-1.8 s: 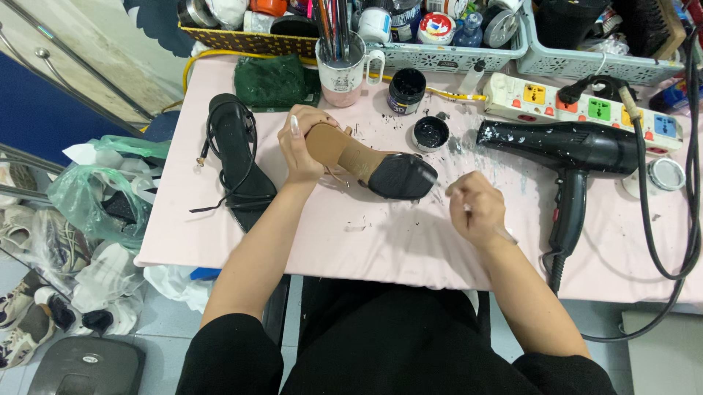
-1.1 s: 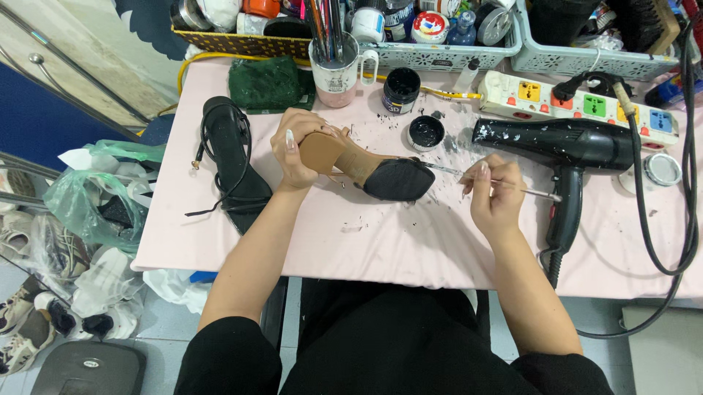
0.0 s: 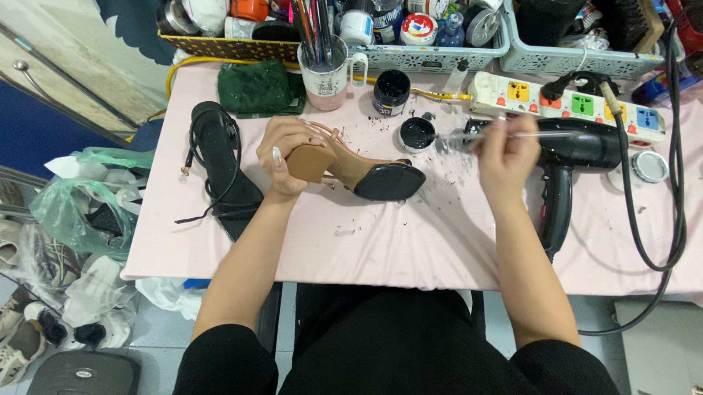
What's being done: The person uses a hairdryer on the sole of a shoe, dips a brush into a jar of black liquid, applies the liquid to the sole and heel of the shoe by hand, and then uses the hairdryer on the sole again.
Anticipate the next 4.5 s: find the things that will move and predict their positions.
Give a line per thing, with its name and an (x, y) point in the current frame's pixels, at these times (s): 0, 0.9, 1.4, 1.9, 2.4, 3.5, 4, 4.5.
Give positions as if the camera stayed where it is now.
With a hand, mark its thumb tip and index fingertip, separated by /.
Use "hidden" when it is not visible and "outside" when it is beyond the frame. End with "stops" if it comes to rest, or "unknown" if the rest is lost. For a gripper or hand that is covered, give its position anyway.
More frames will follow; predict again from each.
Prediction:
thin paintbrush: (500, 136) (497, 157) (495, 167) (494, 173) (493, 173) (493, 176) (485, 166) (484, 171)
left hand: (280, 152)/(315, 143) (285, 154)/(320, 142) (284, 154)/(319, 144) (285, 155)/(319, 143) (286, 154)/(319, 143) (285, 149)/(318, 139) (281, 132)/(311, 128) (278, 122)/(310, 126)
right hand: (494, 119)/(495, 133) (498, 138)/(502, 155) (497, 147)/(500, 164) (493, 155)/(497, 172) (488, 156)/(490, 174) (488, 158)/(490, 173) (478, 149)/(482, 171) (475, 154)/(477, 172)

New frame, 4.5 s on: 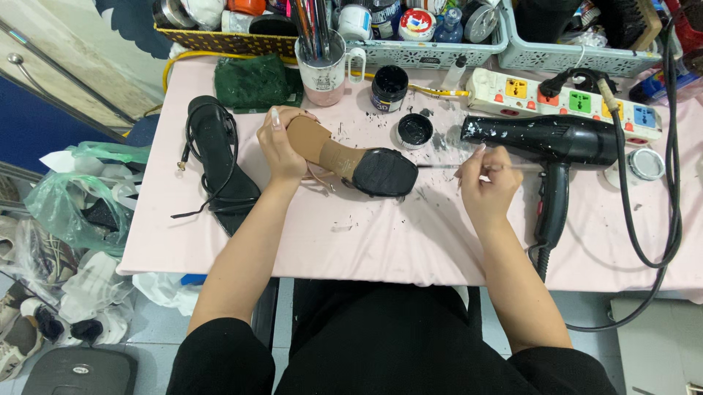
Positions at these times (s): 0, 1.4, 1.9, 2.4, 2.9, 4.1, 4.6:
tan heeled sandal with black sole: (344, 159) (340, 155) (332, 145) (321, 138) (336, 151) (336, 154) (336, 146)
thin paintbrush: (483, 167) (510, 189) (540, 181) (428, 165) (388, 120) stops
black hairdryer: (555, 140) (555, 140) (555, 140) (555, 140) (555, 140) (526, 138) (515, 120)
small shallow pot of black liquid: (414, 129) (414, 129) (414, 129) (415, 121) (416, 99) stops
left hand: (275, 116)/(307, 121) (260, 114)/(297, 116) (230, 128)/(274, 116) (221, 127)/(264, 113) (254, 123)/(294, 118) (269, 123)/(301, 121) (272, 116)/(299, 116)
right hand: (474, 150)/(475, 167) (523, 176)/(522, 181) (547, 166)/(543, 172) (436, 145)/(435, 139) (524, 181)/(566, 169) (521, 183)/(535, 171) (513, 154)/(536, 135)

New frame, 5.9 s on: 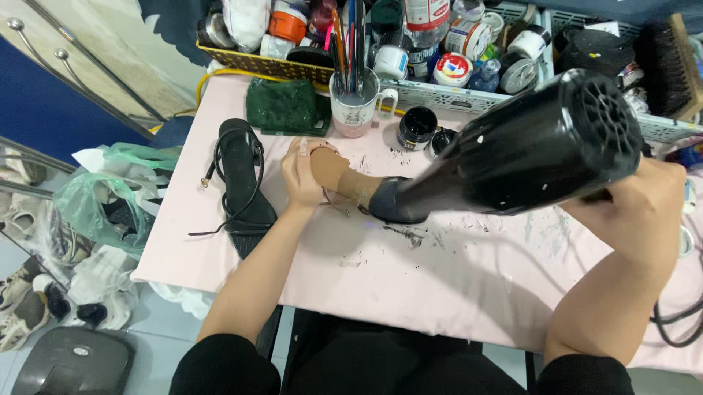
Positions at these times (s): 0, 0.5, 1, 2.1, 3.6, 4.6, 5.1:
black hairdryer: (527, 148) (530, 162) (521, 161) (538, 154) (576, 146) (552, 143) (536, 152)
right hand: (554, 188)/(575, 169) (551, 200)/(579, 188) (555, 189)/(582, 182) (559, 185)/(584, 176) (575, 189)/(613, 170) (574, 184)/(603, 171) (558, 181)/(581, 173)

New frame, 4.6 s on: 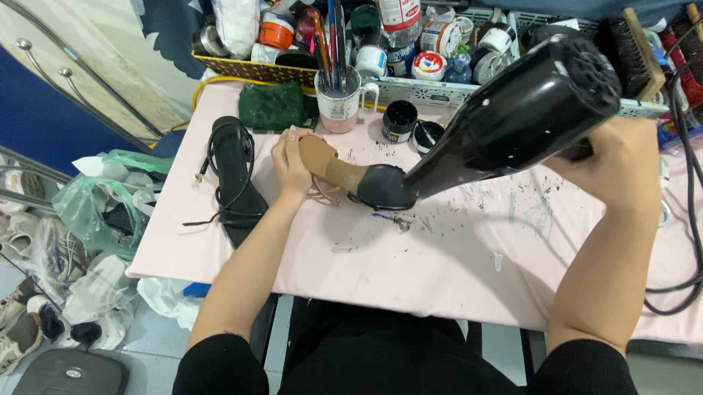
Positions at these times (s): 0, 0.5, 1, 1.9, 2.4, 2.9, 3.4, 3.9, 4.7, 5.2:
black hairdryer: (518, 115) (505, 125) (503, 127) (532, 120) (515, 118) (532, 125) (518, 121) (527, 116) (541, 121) (489, 126)
right hand: (539, 147)/(563, 132) (525, 148)/(545, 137) (524, 152)/(543, 134) (548, 150)/(567, 130) (535, 148)/(560, 136) (548, 149)/(568, 140) (541, 154)/(566, 136) (543, 148)/(568, 136) (546, 157)/(578, 135) (521, 150)/(538, 138)

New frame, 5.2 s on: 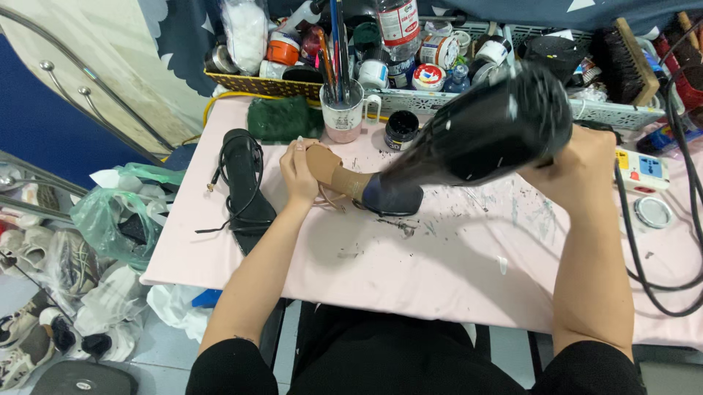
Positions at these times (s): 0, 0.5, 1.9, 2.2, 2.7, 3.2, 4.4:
black hairdryer: (483, 132) (538, 140) (534, 164) (523, 169) (530, 172) (525, 191) (542, 180)
left hand: (298, 144)/(318, 149) (295, 143)/(315, 147) (294, 149)/(315, 151) (298, 150)/(319, 154) (299, 150)/(320, 152) (300, 162)/(324, 159) (300, 145)/(319, 151)
right hand: (514, 153)/(530, 141) (549, 171)/(576, 162) (549, 183)/(568, 174) (538, 187)/(556, 179) (528, 189)/(548, 179) (517, 201)/(544, 187) (536, 222)/(553, 219)

